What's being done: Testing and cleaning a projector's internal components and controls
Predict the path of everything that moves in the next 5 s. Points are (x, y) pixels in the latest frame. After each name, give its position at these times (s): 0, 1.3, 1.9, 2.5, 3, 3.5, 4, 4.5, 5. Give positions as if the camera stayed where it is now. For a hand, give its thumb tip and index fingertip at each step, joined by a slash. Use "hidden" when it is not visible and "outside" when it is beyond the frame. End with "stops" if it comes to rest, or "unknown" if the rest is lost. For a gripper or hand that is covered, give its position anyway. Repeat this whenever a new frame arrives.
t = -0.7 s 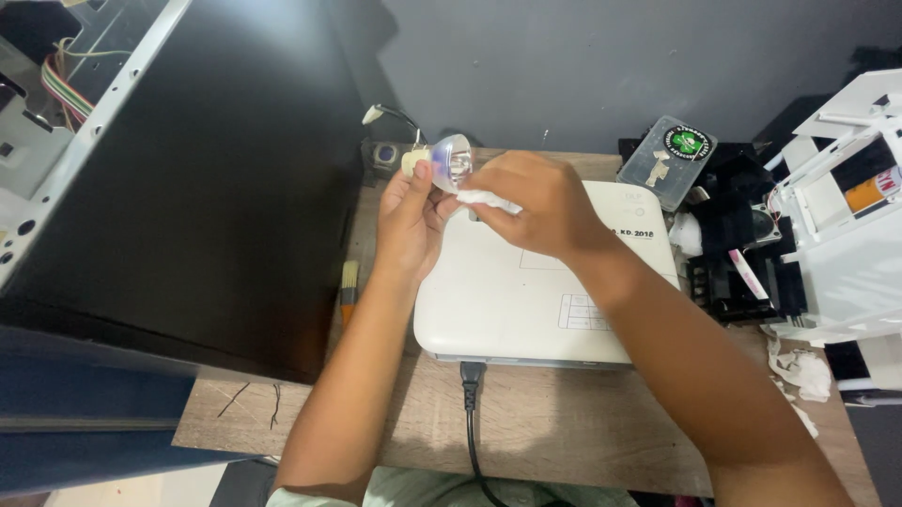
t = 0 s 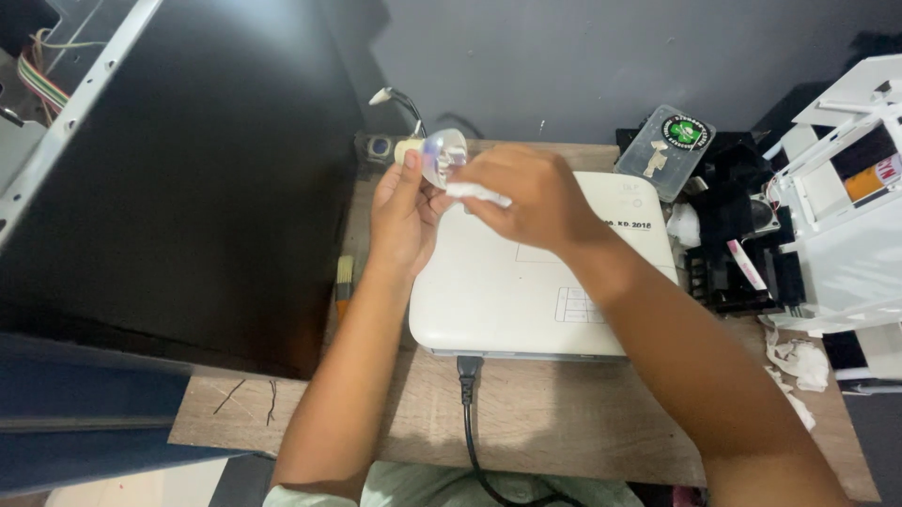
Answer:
projector lamp bulb with reflector and wire: (438, 156) (444, 134) (448, 167) (455, 162) (452, 162) (453, 165) (453, 163) (454, 160) (447, 158)
white cleaning tissue: (478, 193) (471, 183) (500, 196) (498, 192) (499, 189) (497, 188) (502, 191) (503, 195) (497, 191)
left hand: (409, 155)/(432, 155) (432, 134)/(436, 135) (420, 161)/(441, 165) (434, 156)/(450, 164) (428, 153)/(448, 160) (428, 153)/(453, 162) (427, 154)/(451, 161) (428, 155)/(450, 161) (418, 156)/(443, 161)
right hand: (457, 190)/(451, 181) (458, 193)/(461, 163) (479, 197)/(476, 181) (472, 197)/(472, 185) (476, 195)/(475, 185) (476, 190)/(472, 179) (470, 196)/(463, 186) (473, 196)/(464, 188) (476, 189)/(472, 179)

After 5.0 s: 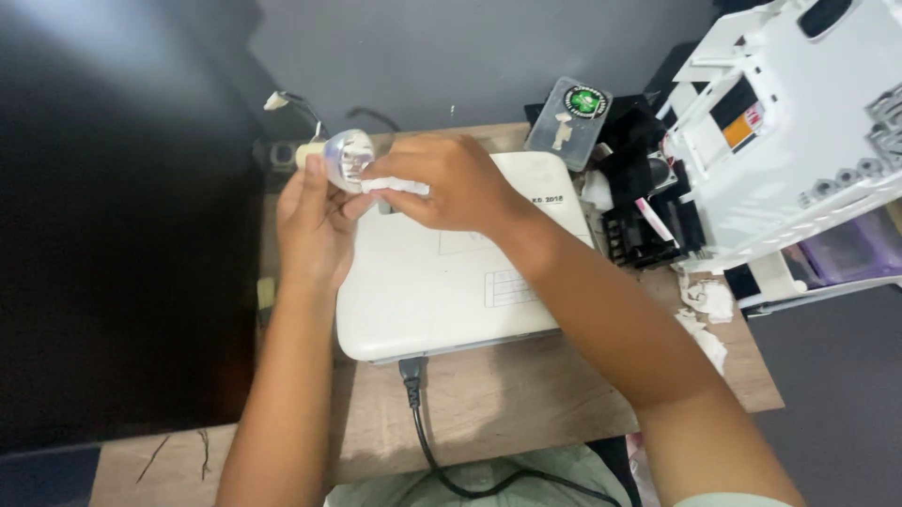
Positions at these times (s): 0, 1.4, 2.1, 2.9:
white cleaning tissue: (395, 186) (395, 186) (405, 159) (430, 134)
right hand: (373, 187)/(366, 178) (366, 193)/(360, 179) (388, 165)/(379, 146) (407, 143)/(410, 131)

